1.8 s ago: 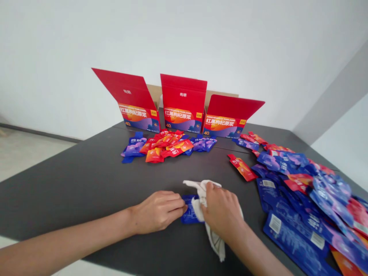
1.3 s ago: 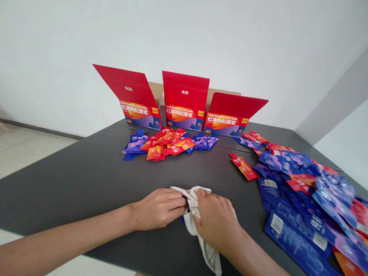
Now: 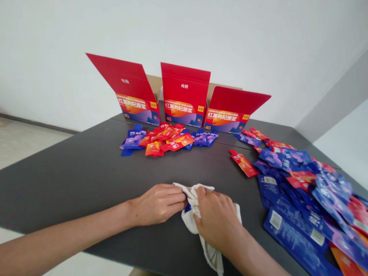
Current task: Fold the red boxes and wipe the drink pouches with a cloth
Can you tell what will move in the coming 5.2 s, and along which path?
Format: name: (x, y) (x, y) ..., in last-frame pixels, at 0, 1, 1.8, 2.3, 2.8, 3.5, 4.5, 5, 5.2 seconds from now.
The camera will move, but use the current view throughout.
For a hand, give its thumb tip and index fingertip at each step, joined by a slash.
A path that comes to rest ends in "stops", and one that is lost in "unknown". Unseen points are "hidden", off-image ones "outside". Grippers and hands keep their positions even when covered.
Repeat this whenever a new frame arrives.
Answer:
white cloth: (198, 219) (197, 201) (212, 191) (195, 210) (212, 188) (225, 182) (208, 197) (220, 208) (214, 216)
blue drink pouch: (188, 208) (210, 176) (198, 189) (207, 179) (200, 185) (188, 135) (174, 132) stops
red drink pouch: (244, 163) (244, 163) (244, 163) (244, 163) (244, 163) (244, 163) (248, 165) (228, 162) (200, 178)
left hand: (184, 206)/(184, 208) (189, 188)/(188, 194) (190, 190)/(188, 193) (189, 192)/(188, 194) (190, 192)/(188, 194) (177, 135)/(170, 144) (245, 174)/(251, 159) (213, 164)/(219, 162) (191, 189)/(201, 182)
right hand: (203, 208)/(203, 196) (202, 190)/(204, 181) (207, 187)/(211, 181) (203, 193)/(205, 184) (208, 186)/(212, 180) (224, 168)/(227, 170) (209, 193)/(208, 182) (217, 196)/(213, 188) (212, 202)/(207, 192)

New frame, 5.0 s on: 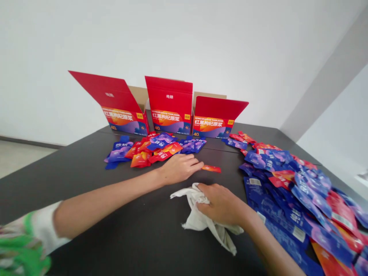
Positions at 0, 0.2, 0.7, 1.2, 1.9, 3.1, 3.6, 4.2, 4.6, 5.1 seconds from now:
white cloth: (202, 215) (195, 225) (180, 206) (188, 199) (191, 195) (195, 191) (182, 203) (180, 205) (189, 197) (180, 204)
red drink pouch: (210, 168) (182, 187) (164, 194) (172, 194) (175, 195) (180, 195) (173, 192) (173, 194) (178, 194) (174, 191)
left hand: (197, 171)/(203, 169) (175, 199)/(185, 190) (175, 207)/(180, 190) (177, 209)/(181, 178) (180, 209)/(182, 174) (178, 199)/(174, 195) (179, 200)/(176, 195) stops
right hand: (199, 204)/(197, 196) (192, 210)/(190, 200) (182, 196)/(186, 187) (185, 194)/(187, 188) (189, 191)/(191, 185) (190, 186)/(194, 182) (187, 191)/(189, 183) (186, 192)/(188, 184) (189, 189)/(192, 182) (187, 191)/(189, 184)

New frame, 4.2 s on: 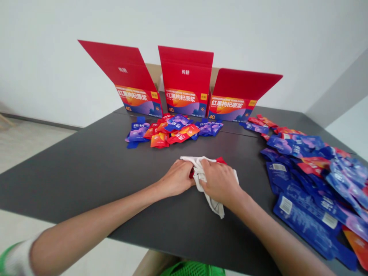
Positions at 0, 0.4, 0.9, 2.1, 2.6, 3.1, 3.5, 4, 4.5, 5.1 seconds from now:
white cloth: (203, 182) (212, 176) (203, 182) (217, 170) (211, 179) (237, 168) (233, 173) (223, 180) (225, 181) (232, 178)
red drink pouch: (196, 172) (200, 173) (197, 170) (204, 171) (199, 169) (204, 155) (178, 119) stops
blue drink pouch: hidden hidden hidden hidden hidden hidden hidden (272, 148) (271, 150) (243, 138)
left hand: (202, 178)/(199, 173) (203, 178)/(198, 173) (202, 177)/(199, 172) (202, 176)/(199, 171) (203, 176)/(200, 171) (194, 154)/(189, 153) (172, 119)/(168, 114) (269, 157)/(273, 137) (272, 155)/(267, 145) (243, 137)/(238, 136)
right hand: (209, 171)/(210, 163) (211, 168)/(213, 162) (210, 170)/(211, 164) (212, 167)/(213, 161) (212, 170)/(213, 164) (236, 159)/(239, 158) (234, 163)/(235, 161) (226, 172)/(224, 164) (225, 173)/(224, 166) (234, 168)/(233, 163)

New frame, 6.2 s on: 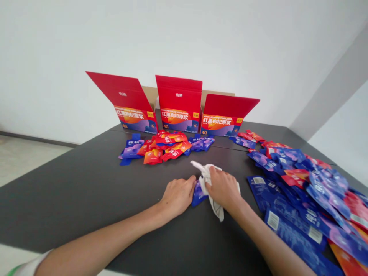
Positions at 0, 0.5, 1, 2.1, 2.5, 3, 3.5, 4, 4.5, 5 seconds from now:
white cloth: (209, 189) (210, 189) (199, 201) (201, 212) (216, 206) (196, 212) (205, 205) (208, 205) (195, 205) (202, 204)
blue drink pouch: (199, 193) (201, 193) (211, 179) (191, 208) (198, 212) (184, 202) (191, 200) (194, 199) (183, 200) (189, 198)
left hand: (194, 185)/(193, 187) (195, 185)/(194, 187) (193, 188)/(193, 189) (183, 211)/(185, 215) (185, 222)/(189, 211) (190, 214)/(195, 191) stops
right hand: (207, 184)/(209, 177) (208, 182)/(211, 178) (204, 189)/(204, 182) (201, 206)/(200, 196) (216, 196)/(217, 190) (201, 199)/(201, 190) (203, 197)/(202, 189) (203, 198)/(204, 190) (201, 201)/(199, 191) (200, 197)/(201, 189)

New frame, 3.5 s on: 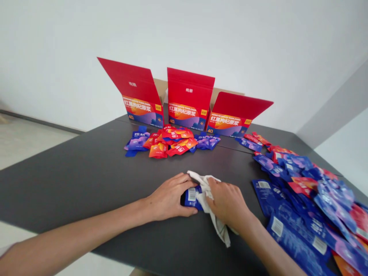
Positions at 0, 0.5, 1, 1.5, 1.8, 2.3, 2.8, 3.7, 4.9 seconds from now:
white cloth: (209, 204) (212, 204) (198, 204) (206, 203) (207, 199) (205, 196) (195, 205) (191, 208) (219, 189)
blue drink pouch: (195, 198) (198, 197) (187, 197) (193, 196) (196, 195) (194, 195) (186, 192) (209, 185) (135, 136)
left hand: (195, 212)/(201, 189) (196, 211)/(201, 188) (194, 211)/(199, 189) (194, 210)/(199, 187) (192, 202)/(194, 187) (193, 206)/(196, 184) (192, 207)/(196, 186) (192, 207)/(195, 185) (131, 141)/(142, 139)
right hand: (207, 196)/(206, 188) (207, 197)/(207, 189) (204, 200)/(203, 190) (204, 196)/(205, 188) (209, 189)/(211, 185) (202, 193)/(203, 185) (202, 195)/(202, 187) (199, 198)/(199, 188) (222, 184)/(221, 176)

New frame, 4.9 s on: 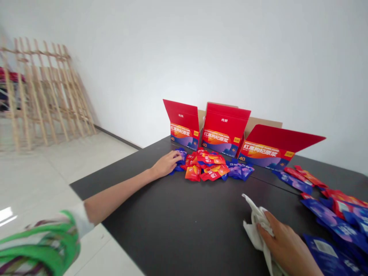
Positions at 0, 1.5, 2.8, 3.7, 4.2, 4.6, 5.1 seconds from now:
white cloth: (258, 232) (269, 251) (240, 244) (269, 237) (278, 228) (263, 232) (241, 237)
blue drink pouch: (320, 212) (280, 193) (235, 243) (249, 257) (242, 234) (234, 223) (233, 227)
left hand: (176, 161)/(183, 160) (280, 211)/(266, 184) (232, 216)/(232, 219) (252, 265)/(267, 226) (244, 234)/(243, 213) (224, 233)/(227, 210) (235, 243)/(236, 222)
right hand: (262, 226)/(259, 215) (270, 236)/(264, 225) (242, 229)/(243, 223) (267, 220)/(268, 217) (277, 212)/(277, 211) (262, 216)/(262, 209) (243, 229)/(244, 219)

